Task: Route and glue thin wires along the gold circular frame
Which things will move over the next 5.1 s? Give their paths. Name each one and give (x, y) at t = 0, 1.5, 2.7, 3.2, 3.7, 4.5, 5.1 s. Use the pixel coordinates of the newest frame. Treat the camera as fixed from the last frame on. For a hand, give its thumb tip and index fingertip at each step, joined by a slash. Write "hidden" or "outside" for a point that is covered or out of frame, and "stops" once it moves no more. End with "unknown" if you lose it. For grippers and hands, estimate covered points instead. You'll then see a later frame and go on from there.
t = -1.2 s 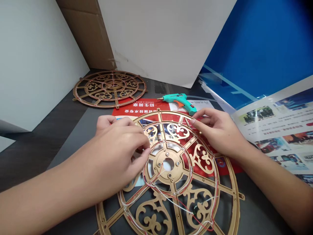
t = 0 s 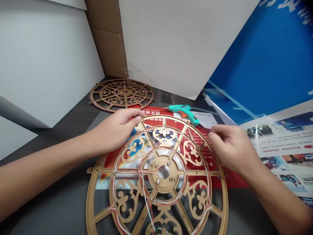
gold circular frame with thin wires: (164, 172) (164, 187) stops
left hand: (145, 117)/(146, 122) (152, 135)/(154, 134) (160, 156)/(159, 163) (160, 159)/(161, 167) (159, 158)/(159, 167) (157, 158)/(158, 168) (153, 158)/(162, 167)
right hand: (207, 135)/(217, 146) (164, 160)/(160, 169) (169, 164)/(166, 171) (173, 164)/(169, 170) (176, 168)/(172, 177) (173, 169)/(167, 174) (172, 170)/(161, 172)

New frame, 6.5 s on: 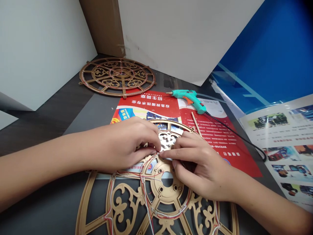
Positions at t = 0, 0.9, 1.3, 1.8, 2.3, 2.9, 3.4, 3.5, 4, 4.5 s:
left hand: (154, 147)/(158, 157) (155, 149)/(156, 159) (156, 150)/(152, 159) (155, 152)/(153, 156) (154, 153)/(152, 158) (156, 148)/(150, 157) (151, 148)/(156, 156) stops

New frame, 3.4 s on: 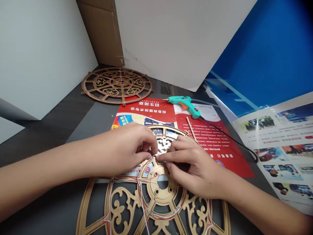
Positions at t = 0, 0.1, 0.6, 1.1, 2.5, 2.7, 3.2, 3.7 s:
left hand: (149, 153)/(154, 160) (149, 152)/(155, 160) (149, 151)/(157, 161) (150, 151)/(155, 162) (142, 155)/(149, 165) (145, 157)/(150, 164) (146, 153)/(150, 164) (139, 166)/(136, 169)
right hand: (168, 163)/(154, 165) (167, 164)/(154, 166) (168, 164)/(153, 166) (165, 166)/(153, 165) (204, 120)/(200, 126) (201, 120)/(199, 126) (193, 123)/(191, 127) unknown

